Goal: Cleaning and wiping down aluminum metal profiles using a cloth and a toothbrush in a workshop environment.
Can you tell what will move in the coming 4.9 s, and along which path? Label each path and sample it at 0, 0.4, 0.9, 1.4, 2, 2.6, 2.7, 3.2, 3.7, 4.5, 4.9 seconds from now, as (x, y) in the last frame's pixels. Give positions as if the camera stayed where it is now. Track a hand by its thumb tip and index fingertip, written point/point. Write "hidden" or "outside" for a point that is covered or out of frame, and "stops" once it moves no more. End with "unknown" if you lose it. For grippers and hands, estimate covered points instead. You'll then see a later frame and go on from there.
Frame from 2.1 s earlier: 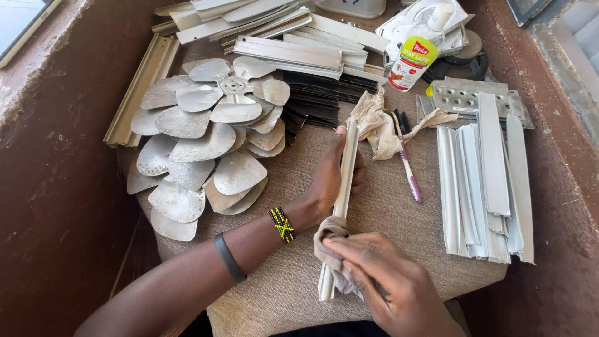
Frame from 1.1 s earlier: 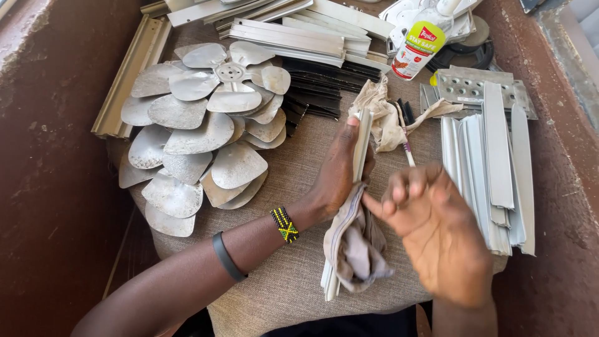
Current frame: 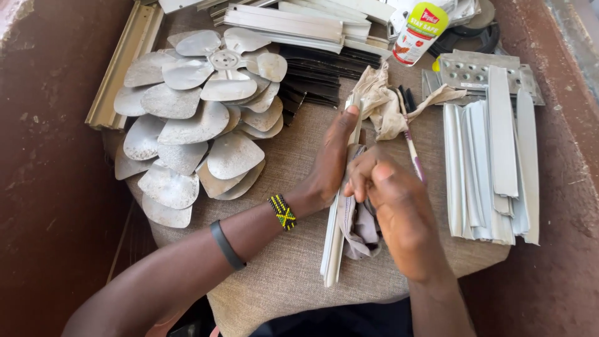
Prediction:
grey-mauve wiping cloth: (359, 220) (363, 247) (355, 194) (362, 179) (351, 209) (374, 246) (390, 246) (371, 214) (363, 223) (361, 249) (402, 194)
left hand: (351, 108)/(371, 102) (347, 105)/(350, 131) (345, 107)/(347, 132) (355, 104)/(361, 129) (357, 106)/(357, 141) (359, 107)/(393, 127) (362, 108)/(392, 131) (361, 110)/(388, 140) (357, 110)/(389, 142) (358, 106)/(377, 145) (365, 107)/(383, 149)
right hand: (381, 174)/(362, 203) (340, 299)/outside (345, 210)/(322, 251) (315, 193)/(303, 231) (338, 237)/(323, 277) (386, 245)/(384, 236) (421, 254)/(432, 249) (380, 215)/(400, 184) (362, 198)/(373, 180) (362, 243)/(342, 225) (409, 181)/(410, 159)

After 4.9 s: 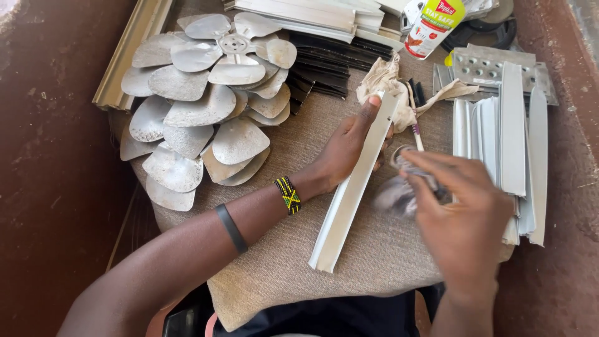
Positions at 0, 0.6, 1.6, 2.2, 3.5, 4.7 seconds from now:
grey-mauve wiping cloth: (406, 187) (361, 238) (351, 265) (346, 249) (374, 154) (349, 227)
left hand: (373, 97)/(389, 141) (370, 97)/(385, 139) (373, 102)/(365, 144) (370, 98)/(389, 142) (362, 97)/(368, 146) (359, 96)/(383, 144)
right hand: (414, 174)/(416, 151) (356, 222)/(347, 211) (360, 269)/(340, 259) (351, 257)/(334, 243) (361, 145)/(363, 128) (348, 209)/(349, 184)

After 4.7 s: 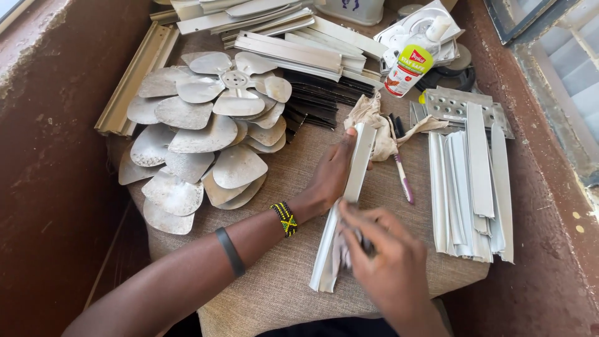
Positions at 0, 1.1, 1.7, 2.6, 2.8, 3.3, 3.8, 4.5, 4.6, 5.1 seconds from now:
white grooved aluminum profile: (346, 202) (344, 202) (349, 203) (350, 201) (354, 201) (362, 208) (361, 208) (345, 194) (344, 196) (352, 197)
grey-mauve wiping cloth: (344, 246) (355, 220) (362, 277) (359, 240) (363, 235) (390, 167) (387, 187) (339, 296) (348, 268) (362, 244)
left hand: (350, 128)/(371, 170) (350, 129)/(372, 165) (352, 134)/(357, 132) (351, 135)/(363, 148) (358, 136)/(364, 148) (365, 137)/(373, 146) (363, 135)/(373, 141) (346, 127)/(346, 138) (343, 128)/(342, 141) (353, 133)/(387, 154)
right hand: (342, 230)/(343, 206) (350, 215)/(351, 195) (360, 273)/(350, 256) (355, 229)/(359, 206) (354, 227)/(350, 208) (379, 146)/(388, 129) (378, 167)/(388, 145) (321, 291)/(326, 277) (339, 247)/(343, 236) (354, 224)/(358, 208)

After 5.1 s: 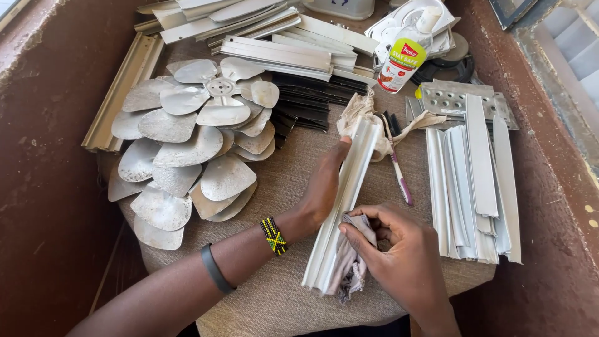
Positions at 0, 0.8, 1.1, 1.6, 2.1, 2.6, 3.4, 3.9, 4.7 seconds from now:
white grooved aluminum profile: (343, 204) (334, 197) (334, 191) (331, 187) (350, 184) (342, 185) (346, 206) (340, 196) (333, 193)
grey-mauve wiping cloth: (354, 255) (376, 290) (487, 322) (307, 276) hidden hidden (348, 271) (384, 254) (394, 247)
purple and white toothbrush: (396, 164) (396, 164) (396, 164) (396, 164) (396, 164) (396, 164) (396, 164) (396, 164) (431, 169)
left hand: (340, 138)/(379, 157) (326, 125)/(348, 148) (325, 123)/(352, 144) (322, 125)/(346, 144) (329, 121)/(369, 137) (331, 128)/(362, 143) (340, 144)/(359, 157) (332, 135)/(360, 152) (326, 131)/(351, 148)
right hand: (345, 233)/(349, 216) (380, 278)/(365, 269) outside/(487, 332) (321, 270)/(314, 245) (396, 297)/(394, 309) (413, 293)/(389, 295) (343, 242)/(359, 247) (388, 241)/(392, 231) (453, 203)/(439, 179)

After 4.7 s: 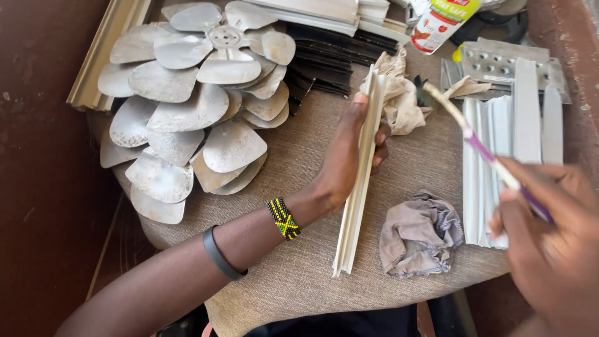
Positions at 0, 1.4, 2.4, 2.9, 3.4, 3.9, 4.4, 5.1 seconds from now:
white grooved aluminum profile: (359, 173) (363, 177) (373, 182) stops
purple and white toothbrush: (482, 150) (414, 246) (442, 193) (467, 153) (497, 111) (526, 84) (484, 162) (535, 132)
left hand: (357, 98)/(384, 121) (367, 104)/(393, 131) (382, 121)/(410, 134) (386, 122)/(410, 138) (387, 117)/(414, 142) (388, 120)/(412, 139) (390, 111)/(423, 141) (390, 112)/(415, 156)
right hand: (507, 193)/(489, 163) (492, 247)/(443, 230) (502, 202)/(474, 176) (519, 185)/(497, 170) (533, 147)/(520, 123) (565, 124)/(552, 88) (555, 184)/(531, 147) (587, 174)/(567, 133)

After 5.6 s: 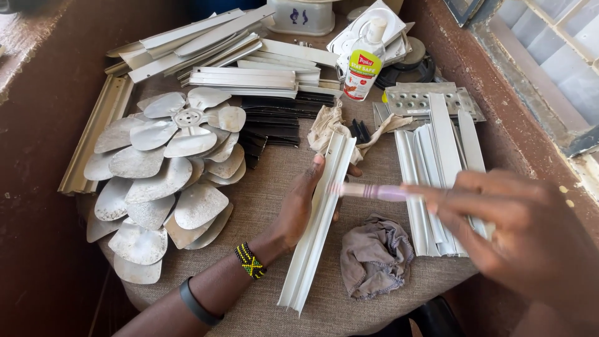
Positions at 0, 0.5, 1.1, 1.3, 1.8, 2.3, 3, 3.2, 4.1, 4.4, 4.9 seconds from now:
white grooved aluminum profile: (318, 221) (319, 222) (318, 224) (319, 224) (318, 225) (316, 220) (314, 216) (313, 214) (292, 190) (291, 189) (287, 189)
purple and white toothbrush: (391, 193) (436, 123) (410, 124) (395, 149) (408, 155) (386, 190) (367, 265) (354, 218) (356, 240) (358, 245) (350, 296)
left hand: (317, 158)/(352, 187) (313, 163)/(355, 169) (313, 163)/(349, 178) (315, 164)/(353, 180) (312, 162)/(353, 182) (309, 162)/(346, 189) (300, 160)/(335, 167) (298, 160)/(325, 162) (262, 134)/(307, 143) (262, 136)/(305, 142) (252, 135)/(296, 136)
right hand: (443, 198)/(419, 180) (470, 162)/(450, 140) (451, 149)/(433, 128) (448, 149)/(433, 127) (452, 155)/(431, 139) (441, 185)/(420, 161) (414, 278)/(396, 261) (398, 271)/(371, 230) (399, 296)/(370, 262) (403, 298)/(375, 272) (417, 305)/(369, 293)

